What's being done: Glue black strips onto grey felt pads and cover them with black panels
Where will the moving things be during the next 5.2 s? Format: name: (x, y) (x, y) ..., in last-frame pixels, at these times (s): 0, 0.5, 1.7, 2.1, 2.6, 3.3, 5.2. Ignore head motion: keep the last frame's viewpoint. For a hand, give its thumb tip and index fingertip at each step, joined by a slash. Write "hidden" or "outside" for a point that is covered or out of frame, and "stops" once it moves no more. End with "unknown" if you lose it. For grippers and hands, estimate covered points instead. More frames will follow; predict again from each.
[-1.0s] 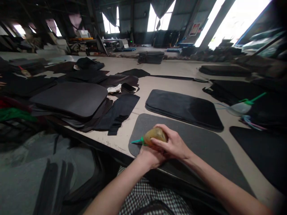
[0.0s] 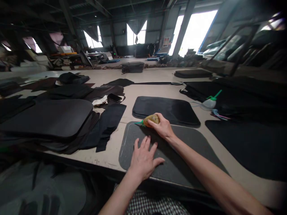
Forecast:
amber glue bottle with green nozzle: (151, 121) (185, 125) (152, 162) (160, 163) (229, 181) outside hidden
black fabric strip: (110, 125) (110, 125) (110, 125) (110, 125) (110, 125) (110, 125) (113, 120)
left hand: (165, 160)/(158, 143) (164, 160)/(159, 144) (124, 153)/(125, 144) (124, 153)/(124, 146) (123, 152)/(122, 144) (146, 152)/(145, 143) (113, 118)/(114, 119)
right hand: (149, 121)/(152, 116) (187, 123)/(191, 121) (154, 165)/(156, 157) (163, 168)/(165, 158) (249, 188)/(238, 177) outside unknown

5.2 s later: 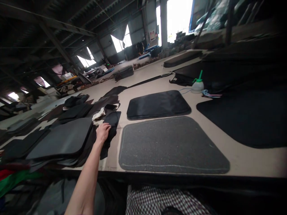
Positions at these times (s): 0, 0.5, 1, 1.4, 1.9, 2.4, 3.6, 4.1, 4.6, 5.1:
black fabric strip: (110, 128) (101, 129) (81, 120) (173, 207) (181, 171) (185, 154) (183, 144) (181, 144) stops
left hand: (110, 127)/(111, 127) (96, 124)/(97, 124) (78, 125)/(82, 123) (176, 204)/outside (173, 159)/(171, 164) (168, 123)/(167, 124) (174, 123)/(172, 122) (175, 124)/(171, 122) (120, 127)/(122, 121) (113, 132)/(114, 132)

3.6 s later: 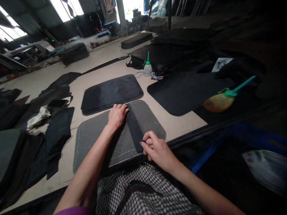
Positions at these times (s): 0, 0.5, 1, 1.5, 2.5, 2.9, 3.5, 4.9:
black fabric strip: (57, 137) (57, 137) (57, 137) (55, 135) outside outside outside (96, 143)
left hand: (128, 110)/(128, 108) (129, 111)/(127, 109) (67, 130)/(69, 122) (62, 137)/(65, 136) outside outside outside (93, 117)/(93, 118)
right hand: (143, 143)/(145, 141) (142, 145)/(142, 144) (142, 145)/(140, 139) (131, 155)/(127, 146) (92, 181)/(75, 175) (75, 180)/(60, 178) outside (97, 156)/(95, 151)

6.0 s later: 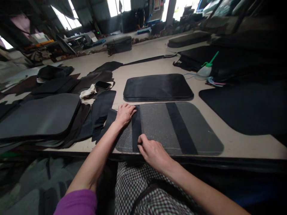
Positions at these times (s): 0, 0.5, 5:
black fabric strip: (136, 128) (137, 128) (143, 124)
left hand: (136, 111)/(136, 108) (136, 109)/(136, 107) (142, 137)/(144, 135)
right hand: (141, 145)/(140, 142) (141, 148)/(141, 150) (230, 126)/(235, 120)

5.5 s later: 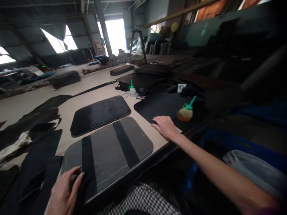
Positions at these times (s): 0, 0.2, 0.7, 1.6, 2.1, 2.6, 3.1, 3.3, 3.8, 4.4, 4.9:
black panel with printed lettering: (159, 109) (159, 109) (156, 107) (156, 106) (157, 109) (143, 123) (141, 125) (136, 125) (125, 127) (114, 148) (109, 157)
left hand: (82, 176)/(81, 168) (83, 176)/(83, 166) (101, 164)/(101, 154) (124, 151)/(124, 144) (139, 125)/(138, 123) (139, 124)/(136, 120) (127, 126)/(127, 124) (112, 128)/(114, 126) (67, 158)/(75, 151) (59, 178)/(59, 178) (62, 176)/(58, 177)
right hand: (152, 124)/(153, 121) (155, 125)/(154, 125) (156, 117)/(159, 115) (155, 111)/(159, 113) (148, 120)/(151, 123) (158, 105)/(158, 102) (160, 101)/(163, 101) (160, 95)/(160, 97) (160, 106)/(161, 104) (140, 130)/(140, 126) (141, 132)/(141, 126)

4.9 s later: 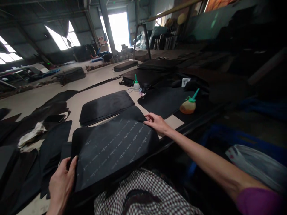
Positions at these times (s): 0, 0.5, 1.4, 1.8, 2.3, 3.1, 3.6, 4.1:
black panel with printed lettering: (114, 146) (113, 144) (112, 145) (112, 144) (118, 140) (121, 136) (119, 139) (116, 143)
left hand: (76, 157)/(72, 159) (79, 153)/(74, 156) (77, 154)/(72, 157) (78, 155)/(73, 157) (77, 155)/(76, 156) (78, 158)/(75, 158) (78, 157)/(73, 146) (88, 156)/(86, 145)
right hand: (145, 122)/(145, 117) (143, 120)/(142, 115) (142, 121)/(141, 117) (142, 121)/(141, 117) (141, 122)/(141, 118) (140, 123)/(142, 117) (141, 122)/(137, 119) (141, 119)/(140, 117)

